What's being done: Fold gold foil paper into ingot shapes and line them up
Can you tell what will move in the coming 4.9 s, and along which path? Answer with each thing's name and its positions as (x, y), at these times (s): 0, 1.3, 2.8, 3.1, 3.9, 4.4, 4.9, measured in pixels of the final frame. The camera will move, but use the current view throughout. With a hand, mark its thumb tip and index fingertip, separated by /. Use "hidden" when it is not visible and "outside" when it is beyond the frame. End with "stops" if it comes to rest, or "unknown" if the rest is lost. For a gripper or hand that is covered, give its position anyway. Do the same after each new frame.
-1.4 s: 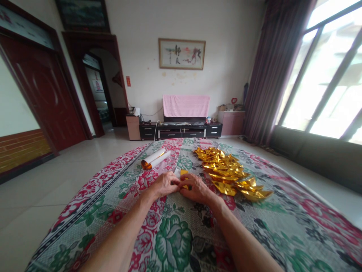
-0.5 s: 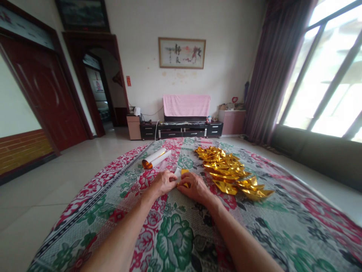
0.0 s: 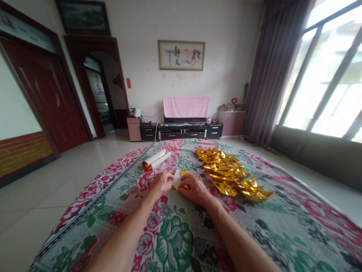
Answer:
left hand: (170, 180)/(174, 179) (174, 185)/(181, 180) (175, 185)/(182, 174) (175, 183)/(182, 175) (172, 183)/(175, 184) stops
right hand: (180, 189)/(179, 189) (187, 192)/(178, 184) (188, 182)/(190, 182) (183, 183)/(179, 182) (182, 184)/(177, 186) (177, 189)/(172, 191) (176, 185)/(176, 187)

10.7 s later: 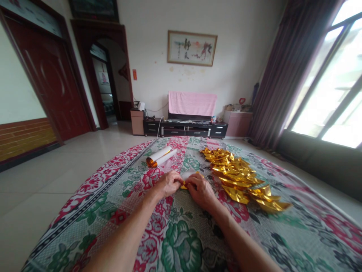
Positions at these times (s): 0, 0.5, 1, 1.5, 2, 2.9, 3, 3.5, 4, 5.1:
left hand: (178, 183)/(184, 184) (178, 182)/(184, 185) (180, 185)/(185, 186) (183, 186)/(185, 186) stops

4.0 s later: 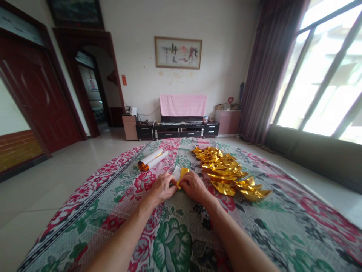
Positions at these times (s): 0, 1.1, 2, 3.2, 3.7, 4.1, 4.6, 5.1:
left hand: (176, 186)/(176, 184) (177, 187)/(179, 186) (169, 179)/(172, 181) (178, 183)/(180, 185) (174, 182)/(177, 184) (173, 182)/(176, 183) (182, 186)/(183, 188) (181, 188)/(183, 188)
right hand: (183, 183)/(181, 186) (184, 181)/(181, 186) (179, 183)/(180, 187) (194, 174)/(186, 173) (194, 176)/(186, 174) (189, 187)/(184, 188) (192, 182)/(185, 186) (192, 184)/(184, 187)

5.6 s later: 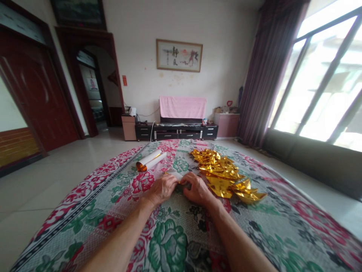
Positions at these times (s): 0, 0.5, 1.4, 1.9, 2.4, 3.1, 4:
left hand: (177, 183)/(180, 185) (177, 189)/(180, 189) (174, 189)/(179, 193) (174, 191)/(179, 194) (175, 191)/(179, 193) (176, 185)/(176, 188) (176, 184)/(175, 187)

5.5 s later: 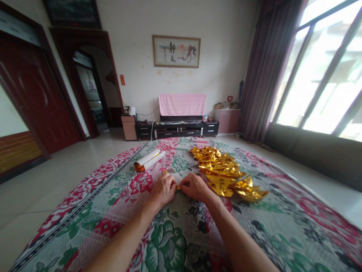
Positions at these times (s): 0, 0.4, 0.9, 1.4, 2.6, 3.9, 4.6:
right hand: (183, 186)/(180, 189) (182, 185)/(183, 190) (182, 185)/(182, 188) (182, 186)/(180, 187) (180, 187)/(176, 187) (177, 186)/(176, 184) (192, 179)/(188, 176)

